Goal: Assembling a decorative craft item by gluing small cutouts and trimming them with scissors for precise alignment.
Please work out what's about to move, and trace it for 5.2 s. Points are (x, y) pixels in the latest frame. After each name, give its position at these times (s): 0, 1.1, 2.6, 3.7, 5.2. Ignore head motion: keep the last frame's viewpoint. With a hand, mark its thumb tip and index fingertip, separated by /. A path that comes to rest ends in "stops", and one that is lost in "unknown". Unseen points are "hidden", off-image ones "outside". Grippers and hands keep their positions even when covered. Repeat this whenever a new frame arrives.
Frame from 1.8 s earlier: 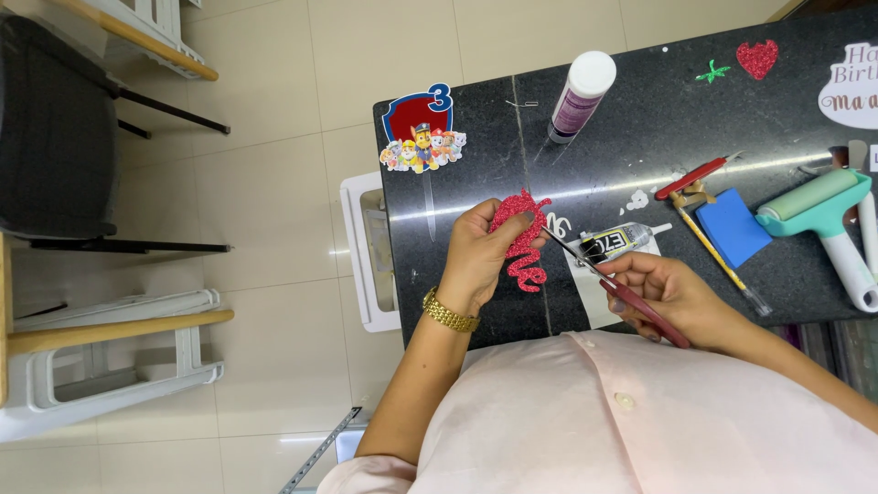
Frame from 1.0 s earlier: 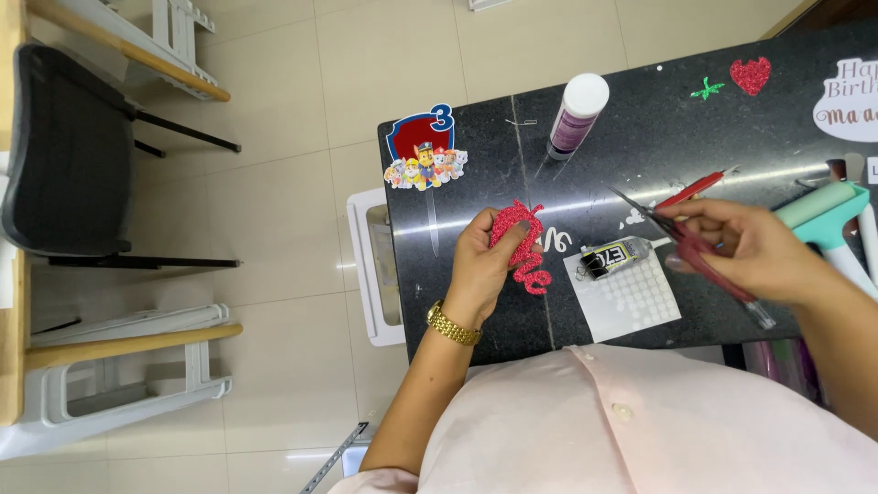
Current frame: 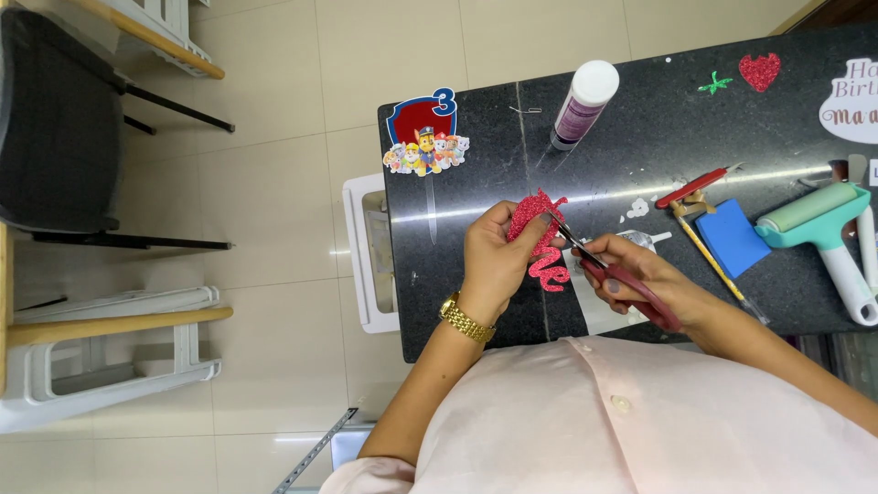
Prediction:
scissors with dark red handles: (610, 273) (613, 273) (616, 275) (661, 297) (613, 277)
left hand: (547, 215)/(544, 217) (548, 218)/(543, 218) (535, 214)/(526, 211) (557, 233)/(549, 199) (551, 234)/(540, 199)
right hand: (601, 287)/(575, 260) (605, 287)/(580, 260) (611, 290)/(585, 267) (655, 311)/(624, 277) (604, 290)/(584, 268)

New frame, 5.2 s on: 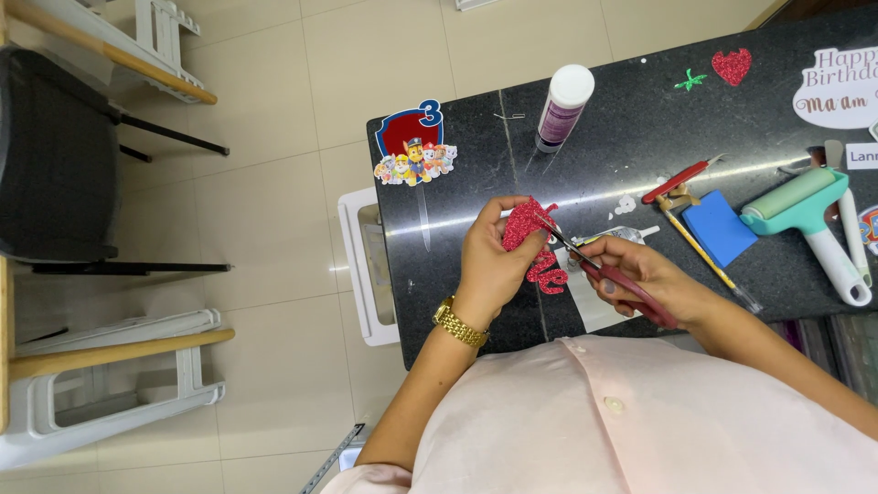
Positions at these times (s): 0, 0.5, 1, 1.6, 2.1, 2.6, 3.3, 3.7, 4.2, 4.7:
red glitter strawberry "One" cutout: (532, 240) (535, 241) (513, 243) (504, 239) (491, 251) (488, 251) stops
scissors with dark red handles: (605, 273) (608, 274) (674, 291) (834, 146) (792, 111) (810, 101) (810, 101) (805, 110) (786, 162) (637, 302)
small green leaf cutout with white back: (690, 81) (690, 81) (690, 81) (690, 81) (690, 81) (697, 84) (597, 216) (582, 256) (578, 263) (594, 248)
left hand: (540, 233)/(527, 201) (546, 235)/(533, 203) (525, 234)/(517, 193) (526, 248)/(500, 200) (519, 249)/(506, 225) (510, 242)/(494, 228) (602, 219)/(596, 210) (576, 251)/(576, 244) (570, 263)/(570, 252) (586, 244)/(583, 234)
right hand: (596, 286)/(576, 266) (600, 288)/(582, 269) (656, 303)/(627, 262) (829, 148)/(853, 131) (805, 94)/(822, 84) (691, 93)/(691, 79) (606, 213)/(611, 203) (800, 134)/(804, 132) (782, 183)/(794, 152) (621, 310)/(598, 288)

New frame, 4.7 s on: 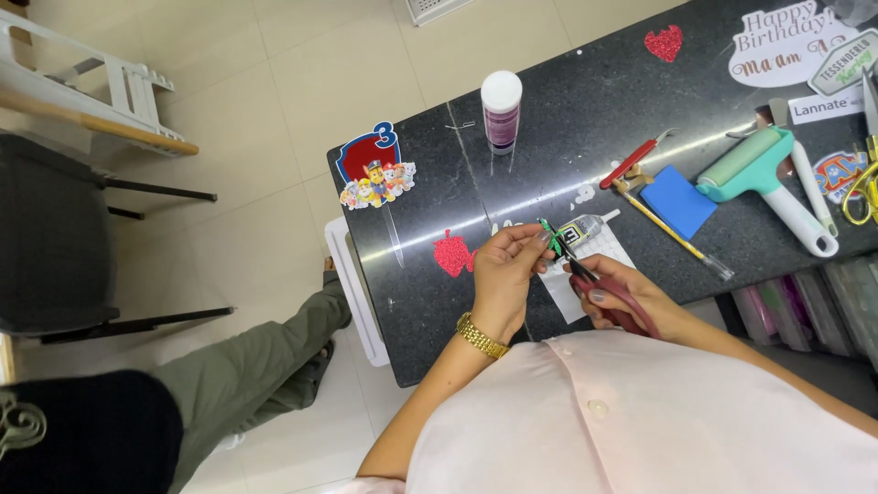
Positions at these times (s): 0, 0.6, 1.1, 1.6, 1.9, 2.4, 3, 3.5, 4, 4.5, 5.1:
scissors with dark red handles: (604, 285) (593, 275) (591, 272) (590, 273) (586, 273) (634, 216) (763, 85) (776, 109) stops
small green leaf cutout with white back: (553, 240) (552, 240) (550, 241) (549, 243) (546, 240) (541, 238) (524, 226) (527, 234) (522, 247) (514, 254) (491, 231)
left hand: (544, 237)/(541, 228) (543, 234)/(540, 226) (542, 234)/(539, 227) (542, 236)/(539, 228) (540, 237)/(537, 228) (538, 237)/(537, 219) (508, 233)/(506, 231) (508, 241)/(511, 235) (521, 250)/(513, 237) (514, 256)/(506, 234) (494, 236)/(489, 219)
right hand: (589, 296)/(566, 277) (582, 286)/(562, 267) (578, 283)/(563, 261) (576, 285)/(564, 264) (569, 283)/(557, 266) (623, 208)/(624, 178) (770, 102)/(780, 79) (525, 220)/(524, 227) (525, 236)/(523, 241) (520, 239)/(517, 249) (580, 171)/(568, 176)

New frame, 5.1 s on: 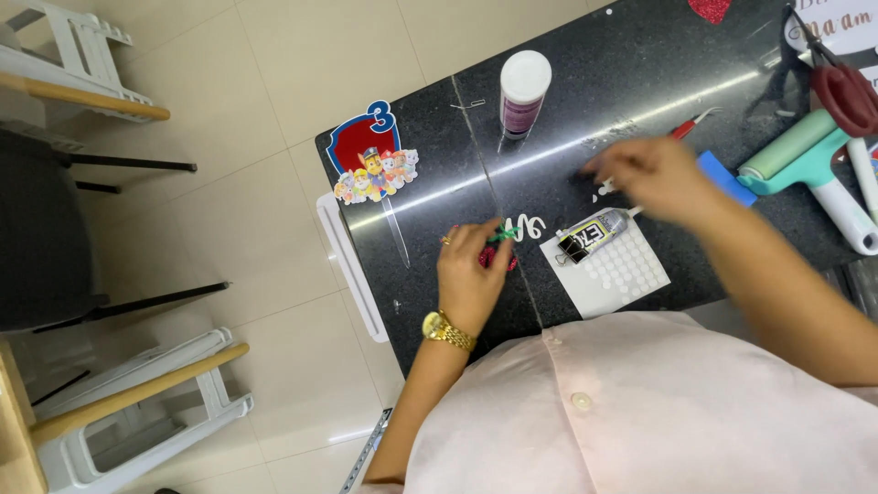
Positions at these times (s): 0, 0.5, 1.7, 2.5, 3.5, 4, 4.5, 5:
scissors with dark red handles: (837, 82) (837, 82) (837, 82) (837, 82) (837, 82) (837, 82) (823, 75) (710, 200)
small green leaf cutout with white back: (505, 235) (496, 194) stops
glue tube with binder clip: (593, 235) (593, 235) (646, 205) (692, 243) stops
tiny white adhesive foam dot: hidden hidden hidden hidden (589, 255) (576, 261) (532, 254) (505, 247)
left hand: (509, 240)/(503, 222) (501, 198)/(492, 177) (498, 205)/(488, 194) (577, 282)/(564, 244) (583, 280)/(574, 250) (571, 269)/(570, 265) (529, 264)/(531, 256) (502, 256)/(506, 252)
right hand: (608, 165)/(592, 169) (630, 247)/(616, 210) (642, 214)/(637, 198) (592, 270)/(583, 270) (594, 253)/(591, 251) (583, 264)/(578, 257) (827, 90)/(853, 49) (704, 203)/(700, 155)

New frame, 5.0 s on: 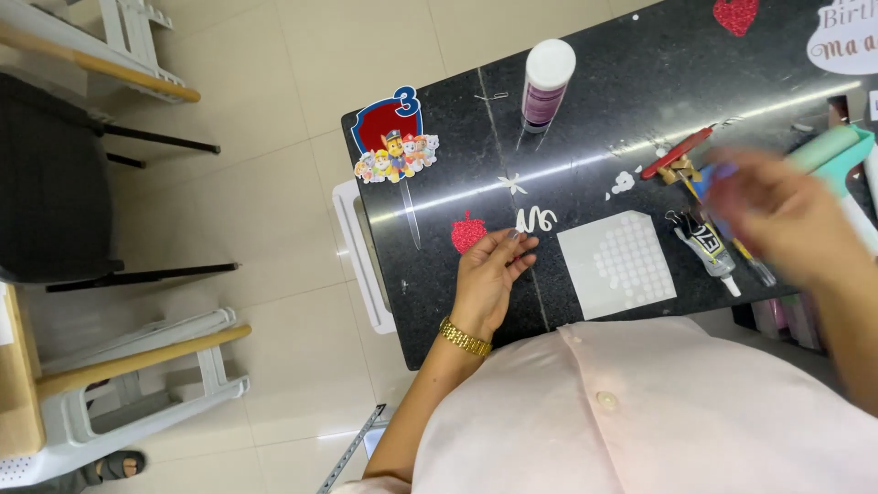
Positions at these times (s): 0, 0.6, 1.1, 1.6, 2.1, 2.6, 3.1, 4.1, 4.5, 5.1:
scissors with dark red handles: (727, 199) (594, 270) (594, 271) (599, 274) stops
right hand: (720, 202)/(720, 155) (593, 282)/(572, 256) (591, 287)/(574, 258) (593, 291)/(575, 262) (595, 293)/(577, 262) (597, 293)/(578, 262) (596, 291)/(580, 262) (602, 292)/(581, 266) (602, 294)/(581, 267) (597, 300)/(579, 264)

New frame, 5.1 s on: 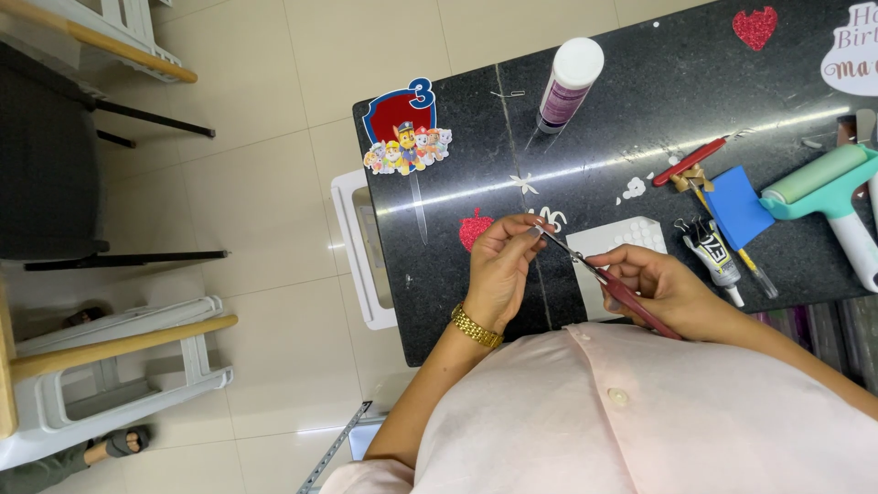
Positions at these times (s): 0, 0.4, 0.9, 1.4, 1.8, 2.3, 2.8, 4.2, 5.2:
scissors with dark red handles: (610, 283) (611, 283) (609, 282) (612, 280) (624, 271) (633, 275) (645, 276) (695, 68) (695, 68)
tiny white adhesive foam dot: (538, 228) (539, 228) (537, 229) (527, 231) (528, 231) (535, 238) (540, 238) (539, 208) hidden
left hand: (537, 234)/(531, 239) (538, 232)/(528, 237) (536, 232)/(526, 236) (522, 234)/(522, 214) (528, 234)/(524, 190) (536, 238)/(556, 208) (537, 238)/(558, 210) (521, 213)/(500, 180) (516, 184)/(505, 150)
right hand: (606, 304)/(589, 267) (605, 299)/(590, 268) (602, 296)/(588, 268) (608, 303)/(590, 268) (631, 297)/(613, 245) (635, 301)/(609, 257) (638, 297)/(610, 263) (546, 211)/(544, 202) (538, 171)/(540, 169)

